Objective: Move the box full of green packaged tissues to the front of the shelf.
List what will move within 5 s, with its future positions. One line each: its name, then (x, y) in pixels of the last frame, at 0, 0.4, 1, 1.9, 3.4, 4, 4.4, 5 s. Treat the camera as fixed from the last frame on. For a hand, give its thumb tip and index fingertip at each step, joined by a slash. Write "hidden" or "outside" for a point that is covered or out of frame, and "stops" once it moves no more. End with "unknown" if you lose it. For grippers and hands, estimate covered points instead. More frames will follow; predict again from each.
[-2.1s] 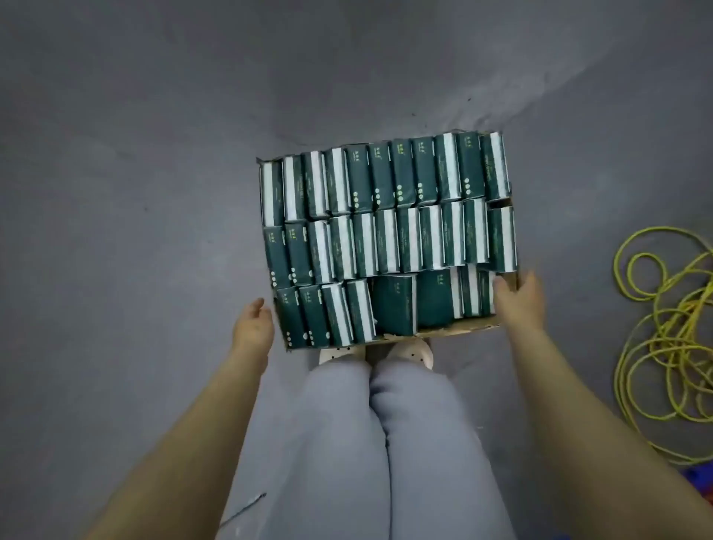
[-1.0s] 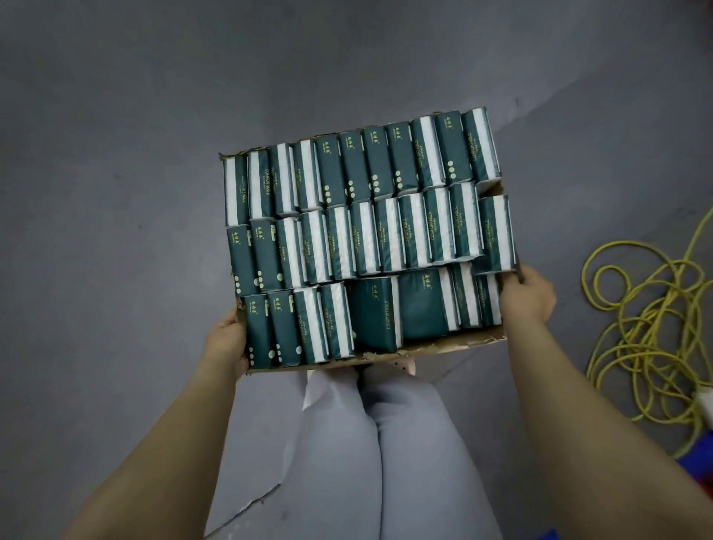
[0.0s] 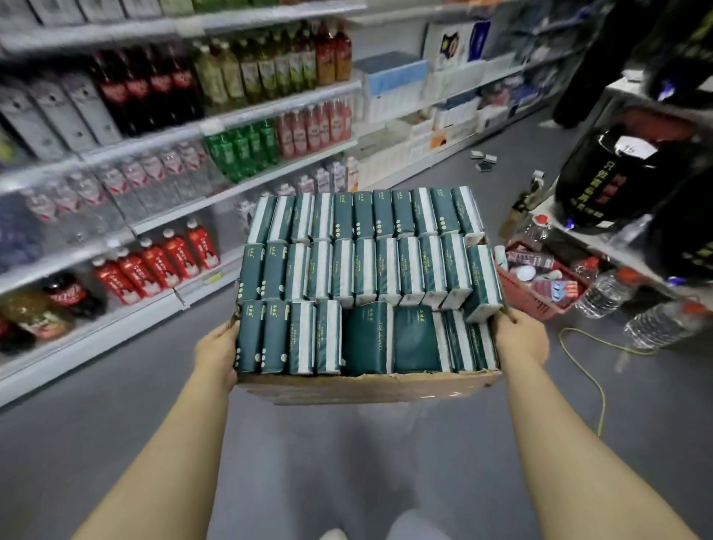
cardboard box of green tissue packs: (368, 292) (395, 235) (396, 157) (431, 93) (449, 73) (442, 100) (429, 129) (423, 145)
green tissue pack: (368, 338) (394, 266) (397, 182) (431, 119) (453, 104) (448, 133) (435, 159) (430, 177)
green tissue pack: (420, 340) (435, 268) (427, 180) (451, 116) (463, 95) (456, 126) (441, 152) (436, 170)
green tissue pack: (302, 337) (342, 262) (361, 179) (406, 117) (442, 107) (437, 136) (426, 162) (421, 180)
green tissue pack: (329, 336) (362, 265) (375, 181) (415, 118) (446, 105) (441, 134) (429, 160) (424, 178)
green tissue pack: (275, 336) (322, 261) (346, 180) (395, 119) (435, 114) (431, 144) (420, 169) (415, 188)
green tissue pack: (251, 336) (304, 257) (334, 174) (389, 112) (433, 108) (429, 137) (418, 164) (413, 182)
left hand: (246, 316)/(247, 316) (298, 248)/(296, 251) (326, 175)/(325, 180) (381, 116)/(380, 121) (424, 112)/(424, 118) (422, 143)/(419, 148) (412, 169)/(410, 173) (406, 187)/(404, 189)
right hand: (503, 314)/(494, 313) (500, 250)/(494, 254) (472, 161)/(468, 167) (482, 103)/(479, 109) (471, 85)/(469, 89) (464, 116)/(462, 119) (448, 143)/(446, 144) (444, 161)/(442, 163)

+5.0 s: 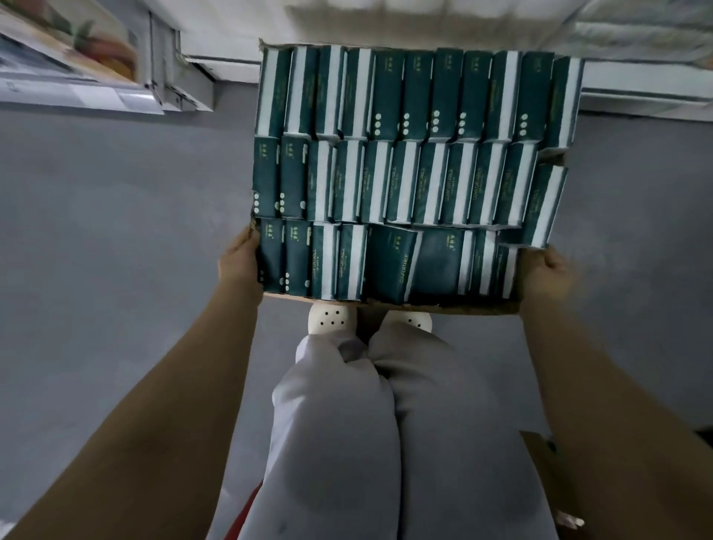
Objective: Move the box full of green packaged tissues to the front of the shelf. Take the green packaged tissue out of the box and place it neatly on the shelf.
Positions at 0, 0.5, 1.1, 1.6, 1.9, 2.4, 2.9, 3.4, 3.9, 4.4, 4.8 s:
cardboard box of green tissue packs: (410, 180) (428, 205) stops
green tissue pack: (392, 264) (398, 272) (388, 264) (397, 284) hidden hidden hidden hidden hidden hidden hidden
green tissue pack: (442, 264) (446, 274) (431, 271) (504, 279) hidden hidden hidden hidden hidden hidden hidden
left hand: (262, 232)/(266, 224) (283, 260)/(288, 246) (399, 260)/(377, 262) (421, 295)/(371, 245) unknown
right hand: (535, 253)/(536, 240) (465, 279)/(485, 269) (430, 282)/(453, 265) (501, 280)/(549, 252) unknown

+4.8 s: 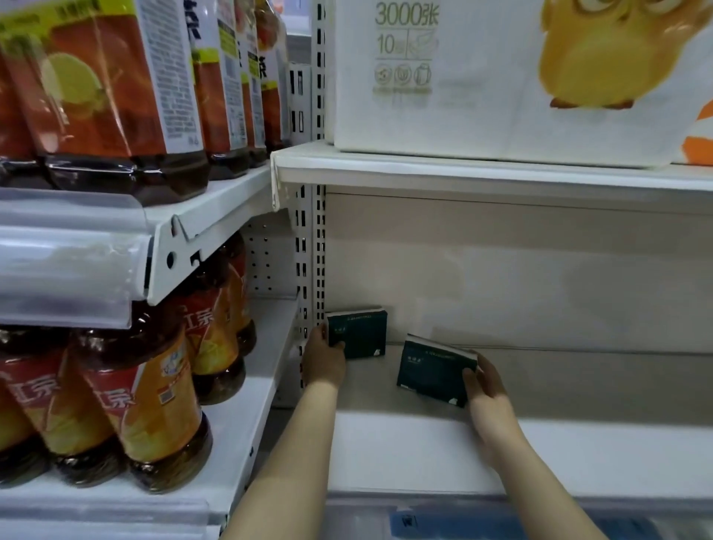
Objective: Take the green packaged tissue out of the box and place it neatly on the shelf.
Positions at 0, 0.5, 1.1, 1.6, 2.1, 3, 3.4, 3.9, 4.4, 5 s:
green tissue pack: (356, 333) (357, 326) (359, 315) stops
green tissue pack: (437, 371) (438, 370) (396, 362) (357, 342) (361, 342) (366, 343) (376, 358) stops
left hand: (341, 342)/(333, 325) (343, 331)/(336, 316) (356, 372)/(340, 332) (343, 356)/(340, 335) (336, 357)/(333, 331) (375, 351)/(340, 332) (535, 483)/(487, 429) outside outside outside
right hand: (468, 368)/(471, 350) (468, 370)/(472, 352) (426, 360)/(430, 340) (383, 356)/(385, 317) (387, 352)/(381, 333) (439, 338)/(444, 317) (617, 457)/(586, 409) outside outside outside

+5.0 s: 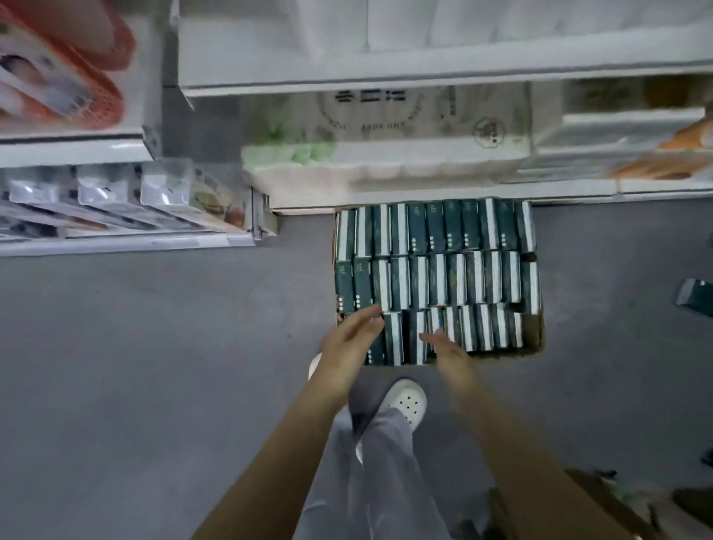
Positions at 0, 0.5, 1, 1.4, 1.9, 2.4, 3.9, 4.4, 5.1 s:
green tissue pack: (393, 338) (393, 338) (387, 331) (346, 331) (340, 330) (320, 279) hidden hidden hidden
green tissue pack: (418, 337) (418, 337) (418, 337) (418, 337) (402, 328) (468, 269) hidden hidden hidden
left hand: (383, 317)/(386, 303) (366, 327)/(368, 317) (361, 325)/(352, 313) (327, 326)/(318, 313) (320, 326)/(310, 316) (277, 295)/(261, 280) unknown
right hand: (435, 331)/(417, 333) (409, 328)/(407, 332) (408, 336)/(418, 322) (395, 350)/(381, 339) (397, 348)/(393, 341) (484, 316)/(537, 282) unknown

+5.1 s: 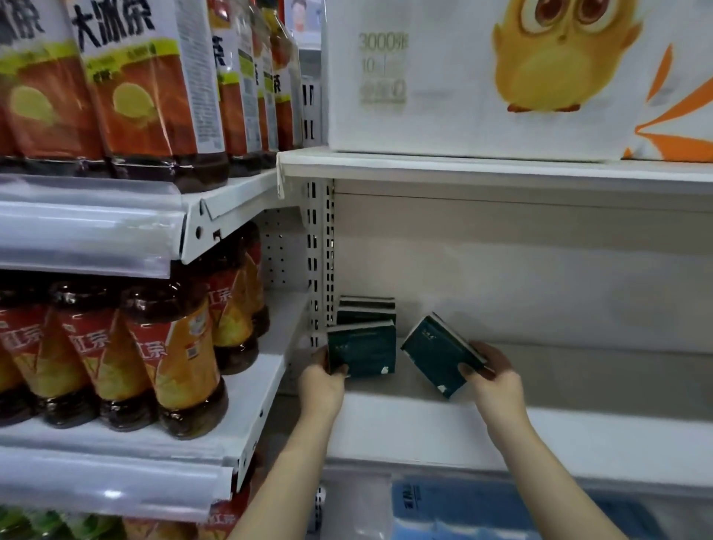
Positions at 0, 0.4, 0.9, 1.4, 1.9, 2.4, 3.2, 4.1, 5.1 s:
green tissue pack: (361, 350) (365, 344) (365, 342) (364, 333) stops
green tissue pack: (442, 354) (440, 349) (445, 348) (414, 352) (369, 370) (365, 360) (364, 356) (365, 363) (365, 363)
left hand: (343, 367)/(340, 359) (344, 357)/(345, 347) (348, 350)/(348, 344) (341, 354)/(337, 333) (344, 373)/(338, 361) (340, 373)/(329, 353) (346, 357)/(316, 313) outside/(541, 476) outside
right hand: (465, 369)/(468, 346) (463, 363)/(466, 339) (468, 363)/(470, 340) (441, 361)/(443, 332) (389, 373)/(397, 341) (396, 381)/(390, 338) (387, 353)/(413, 327) (703, 533)/(667, 486) outside

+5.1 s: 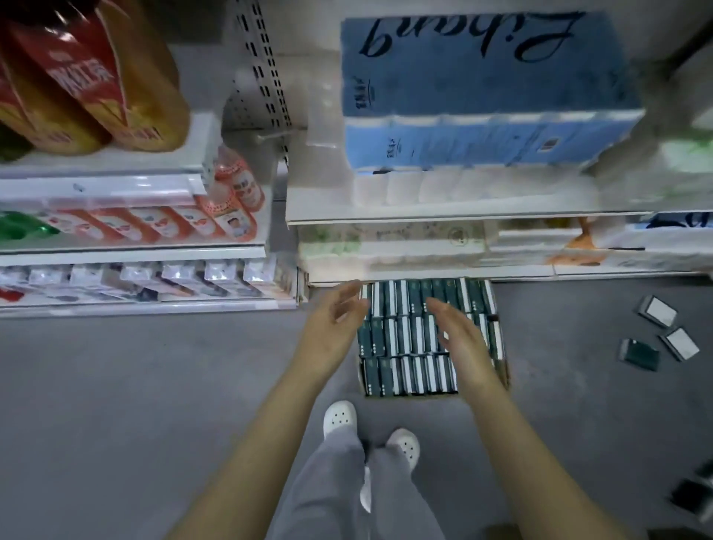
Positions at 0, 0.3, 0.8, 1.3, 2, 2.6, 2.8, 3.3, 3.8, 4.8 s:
green tissue pack: (385, 376) (385, 376) (385, 376) (388, 367) (344, 362) (345, 352) (351, 344) (333, 300) outside outside
green tissue pack: (372, 376) (372, 376) (372, 376) (372, 376) (372, 376) (382, 363) (402, 341) (425, 256) (248, 133) outside
left hand: (366, 299)/(364, 280) (369, 347)/(368, 334) (360, 375)/(360, 367) (361, 369)/(360, 362) (338, 360)/(333, 359) (337, 348)/(326, 345) (338, 343)/(330, 338) (293, 288)/(304, 269) outside outside
right hand: (434, 304)/(422, 295) (407, 351)/(398, 349) (383, 374)/(379, 378) (394, 372)/(392, 374) (375, 375)/(366, 372) (381, 372)/(378, 367) (405, 351)/(407, 342) (450, 282)/(462, 203) (244, 124)/outside unknown

